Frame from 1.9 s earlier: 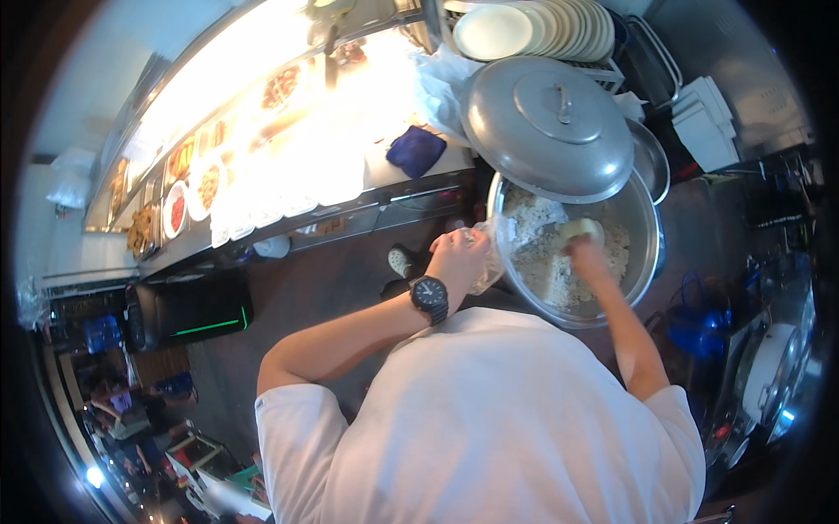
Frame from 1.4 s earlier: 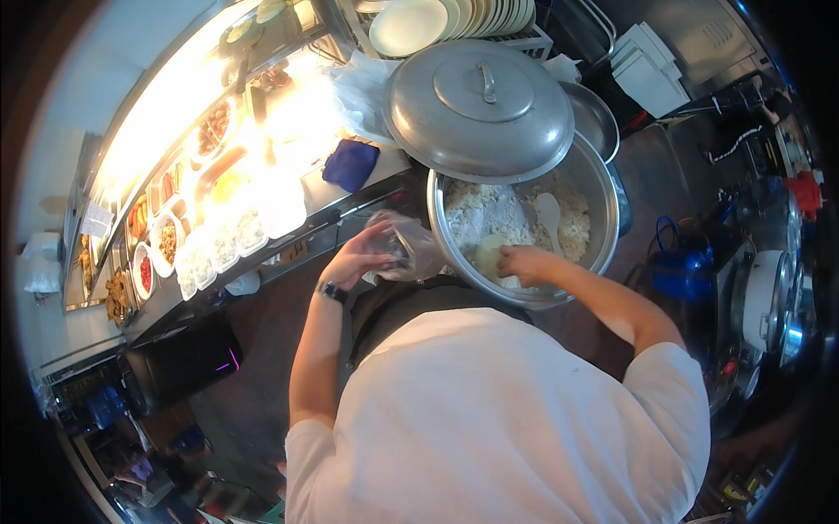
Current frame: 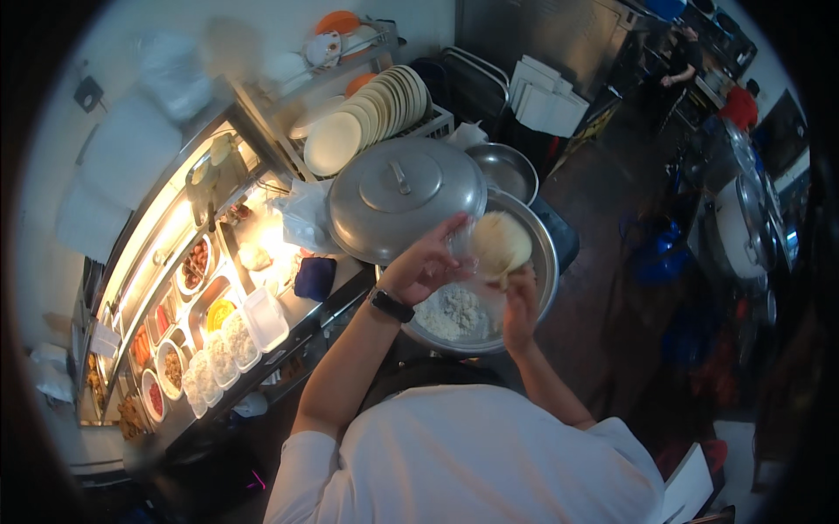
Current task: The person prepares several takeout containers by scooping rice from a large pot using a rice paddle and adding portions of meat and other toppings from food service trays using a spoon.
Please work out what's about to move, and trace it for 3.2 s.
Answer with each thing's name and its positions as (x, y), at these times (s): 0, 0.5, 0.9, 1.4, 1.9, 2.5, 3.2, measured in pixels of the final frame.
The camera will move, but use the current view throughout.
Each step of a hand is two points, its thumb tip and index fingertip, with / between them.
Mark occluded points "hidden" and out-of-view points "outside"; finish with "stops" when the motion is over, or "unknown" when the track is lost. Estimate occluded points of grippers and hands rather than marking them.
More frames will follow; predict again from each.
cream rice scoop cup: (501, 244) (505, 284) (456, 289) (456, 289) (456, 289) (456, 289) hidden
small clear plastic bag: (475, 262) (469, 287) (387, 262) (301, 422) (288, 421) (322, 345) (263, 254)
large metal pot lid: (405, 199) (405, 199) (405, 199) (405, 199) (405, 199) (405, 199) (441, 224)
left hand: (453, 267)/(464, 222) (432, 305)/(444, 269) (311, 374)/(211, 310) (246, 452)/(247, 443) (224, 466)/(212, 450) (243, 350)/(258, 338) (242, 291)/(238, 277)
right hand: (505, 291)/(503, 286) (498, 305)/(500, 291) (320, 333)/(313, 318) (231, 442)/(232, 438) (221, 444)/(222, 439) (274, 321)/(268, 311) (451, 188)/(459, 181)

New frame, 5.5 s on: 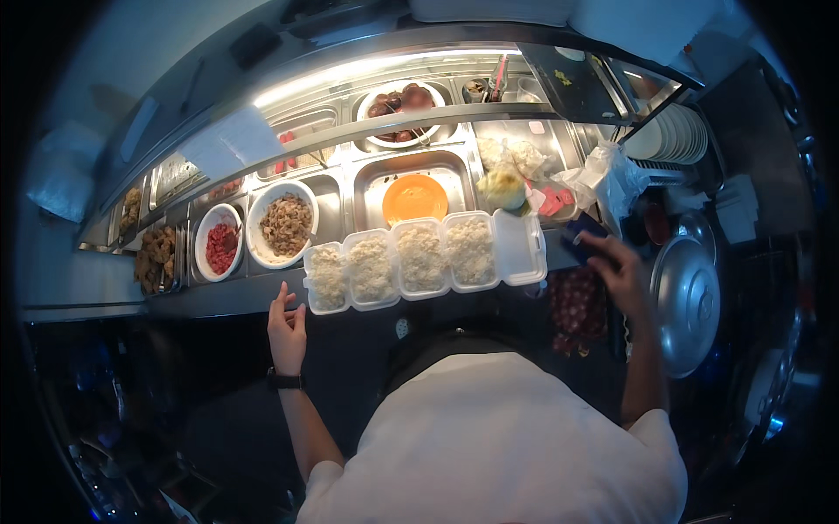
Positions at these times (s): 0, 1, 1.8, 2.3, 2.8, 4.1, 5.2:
black-handled spatula: (551, 223) (621, 77) (583, 144) (542, 207) (473, 283) (474, 237) (574, 105)
fried egg: (501, 187) (471, 235) stops
fried egg: hidden hidden hidden (500, 173) (426, 242) stops
fried egg: hidden hidden hidden hidden hidden (420, 207) (370, 252)
left hand: (301, 308)/(285, 282) (311, 308)/(296, 287) (308, 335)/(287, 318) (305, 301)/(290, 278) (305, 300)/(297, 280) (273, 298)/(263, 277) (475, 216)/(474, 213)
right hand: (598, 257)/(592, 231) (629, 88)/(629, 81) (591, 87)/(591, 72) (588, 247)/(582, 227) (511, 302)/(507, 290) (515, 264)/(504, 243) (584, 179)/(598, 166)

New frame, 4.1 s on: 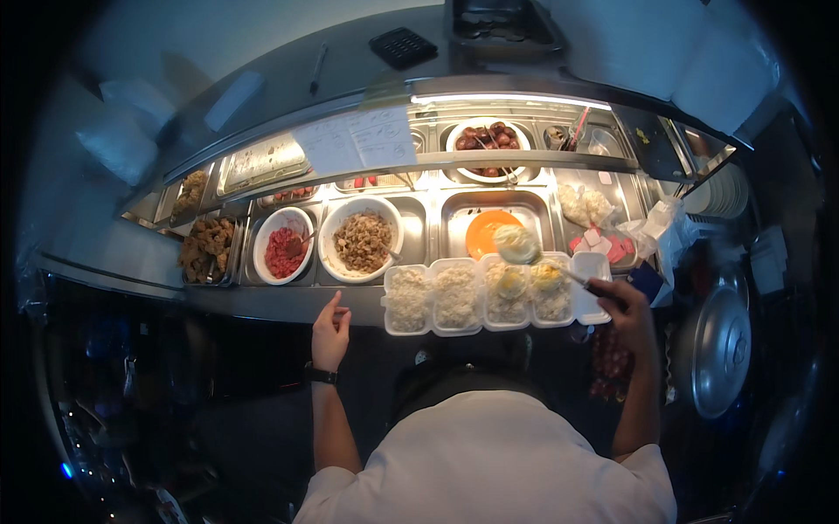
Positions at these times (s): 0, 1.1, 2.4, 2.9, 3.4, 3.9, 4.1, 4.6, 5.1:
black-handled spatula: (570, 275) (648, 162) hidden hidden hidden hidden hidden hidden hidden
white foam takeout container: (570, 288) (571, 288) (491, 288) (255, 318) (280, 321) (289, 321) (285, 295) (301, 243) (320, 231)
metal serving spoon: (392, 254) (392, 254) (392, 254) (400, 234) (370, 208) (400, 244) (392, 246) (378, 226) (354, 221)
fried egg: (547, 276) (547, 276) (469, 311) (268, 359) (297, 366) (314, 360) (309, 332) (323, 271) (349, 256)
fried egg: (515, 244) (455, 281) stops
left hand: (348, 315)/(339, 292) (556, 257)/(555, 255) (446, 249)/(471, 263) (224, 331)/(244, 321) (250, 342)/(269, 325) (263, 348)/(277, 330) (254, 321)/(273, 305) (268, 261)/(295, 248) (289, 245)/(319, 229)
right hand: (602, 302)/(595, 283) (653, 229)/(665, 218) (519, 299)/(515, 292) (399, 244)/(411, 235) (391, 215)/(391, 213) (413, 245)/(418, 248) (408, 247)/(410, 254) (404, 243)/(401, 250) (373, 248)/(375, 249)

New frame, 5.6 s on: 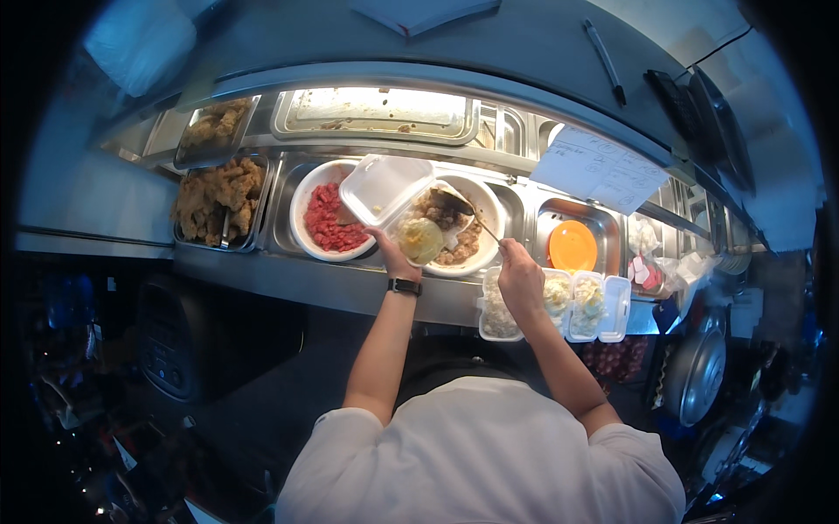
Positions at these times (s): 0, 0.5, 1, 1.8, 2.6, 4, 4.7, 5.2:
white foam takeout container: (404, 210) (388, 216) (351, 217) (394, 194) (379, 207) (391, 200) (409, 223) (509, 310)
metal serving spoon: (469, 214) (490, 201) (461, 237) (437, 208) (476, 226) (449, 214) (472, 232) (476, 231)
fried egg: (419, 238) (401, 253) (361, 257) (403, 222) (384, 244) (399, 232) (393, 261) hidden
left hand: (363, 228)/(393, 207) (348, 247)/(375, 223) (308, 247)/(336, 228) (351, 205)/(387, 187) (335, 224)/(364, 208) (345, 215)/(382, 195) (368, 227)/(400, 219) (477, 262)/(503, 272)
right hand: (509, 253)/(504, 246) (522, 235)/(518, 230) (478, 249)/(475, 254) (472, 248)/(472, 247) (497, 242)/(500, 240) (483, 248)/(481, 247) (501, 225)/(513, 225) (522, 305)/(495, 265)

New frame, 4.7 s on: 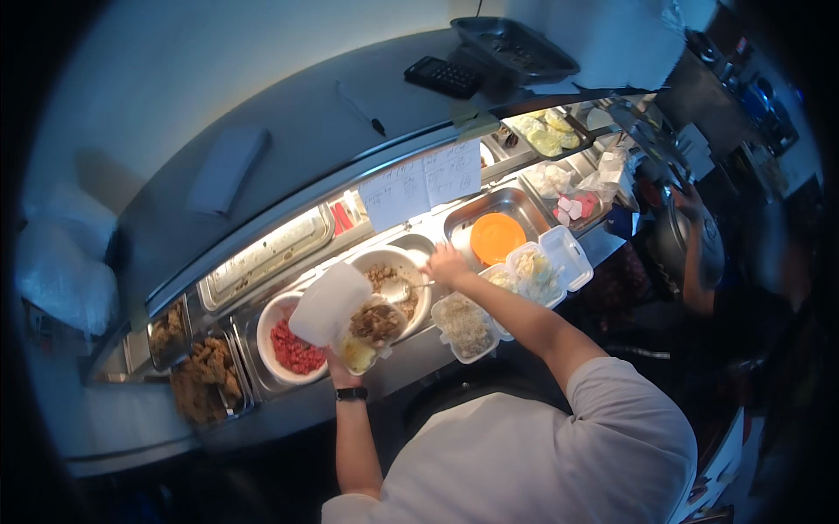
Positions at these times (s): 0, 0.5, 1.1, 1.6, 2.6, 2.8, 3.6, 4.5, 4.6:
white foam takeout container: (347, 317) (466, 330) (420, 339) (341, 401) (358, 386) stops
white foam takeout container: (549, 267) (549, 267) (549, 267) (549, 267) (549, 268) (548, 269) (556, 253) (279, 444) (272, 449)
fried egg: (530, 266) (530, 266) (530, 266) (530, 266) (527, 267) (526, 270) (534, 262) (304, 456) (295, 460)
left hand: (320, 339)/(341, 318) (416, 311)/(443, 304) (415, 350)/(418, 331) (308, 408)/(318, 397) (501, 269)/(499, 262) (501, 260)/(497, 256) (509, 259)/(504, 258) (282, 462)/(294, 438) (276, 468)/(286, 444)
right hand: (422, 267)/(433, 260) (466, 321)/(432, 304) (417, 333)/(403, 306) (337, 405)/(326, 366) (560, 289)/(563, 290) (561, 287)/(560, 294) (574, 272)/(573, 266) (335, 310)/(329, 300) (335, 311)/(330, 303)

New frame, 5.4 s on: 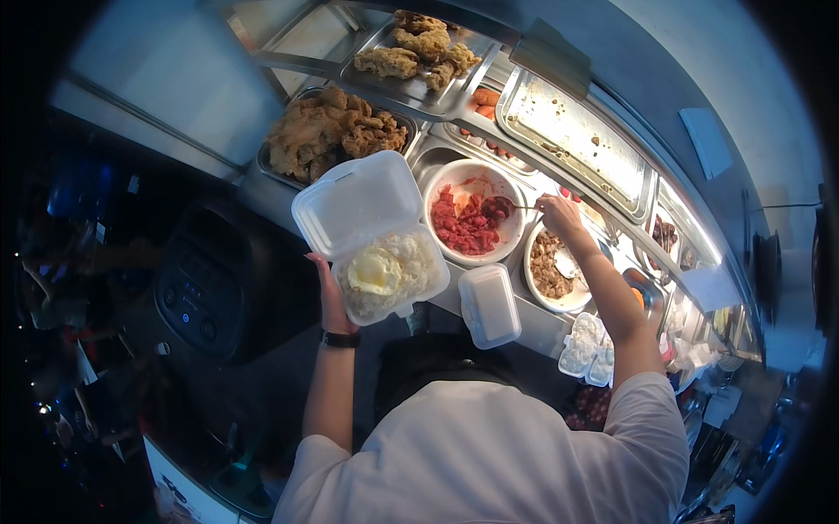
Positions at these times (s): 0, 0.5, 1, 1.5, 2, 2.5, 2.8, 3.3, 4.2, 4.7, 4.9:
white foam takeout container: (371, 237) (380, 208) (404, 198) (425, 189) (417, 187) (409, 186) (410, 185) (418, 185) (386, 182) (404, 180) (404, 181)
metal serving spoon: (507, 207) (477, 231) (498, 209) (479, 219) (487, 205) (477, 210) (491, 206) (488, 210) (495, 228) (505, 201) (498, 210)
fried egg: (374, 272) (389, 238) (413, 222) (429, 220) (422, 219) (414, 219) (415, 217) (424, 214) (387, 215) (408, 211) (409, 212)
left hand: (306, 259)/(339, 237) (318, 240)/(347, 216) (350, 224)/(380, 203) (374, 216)/(405, 197) unknown
right hand: (546, 213)/(535, 211) (493, 241)/(491, 237) (521, 248)/(519, 241) (510, 256)/(506, 246) (521, 247)/(518, 234) (515, 258)/(510, 245) (529, 257)/(525, 242) (530, 261)/(526, 246) (525, 260)/(520, 250) (546, 246)/(541, 234) (535, 254)/(529, 241)

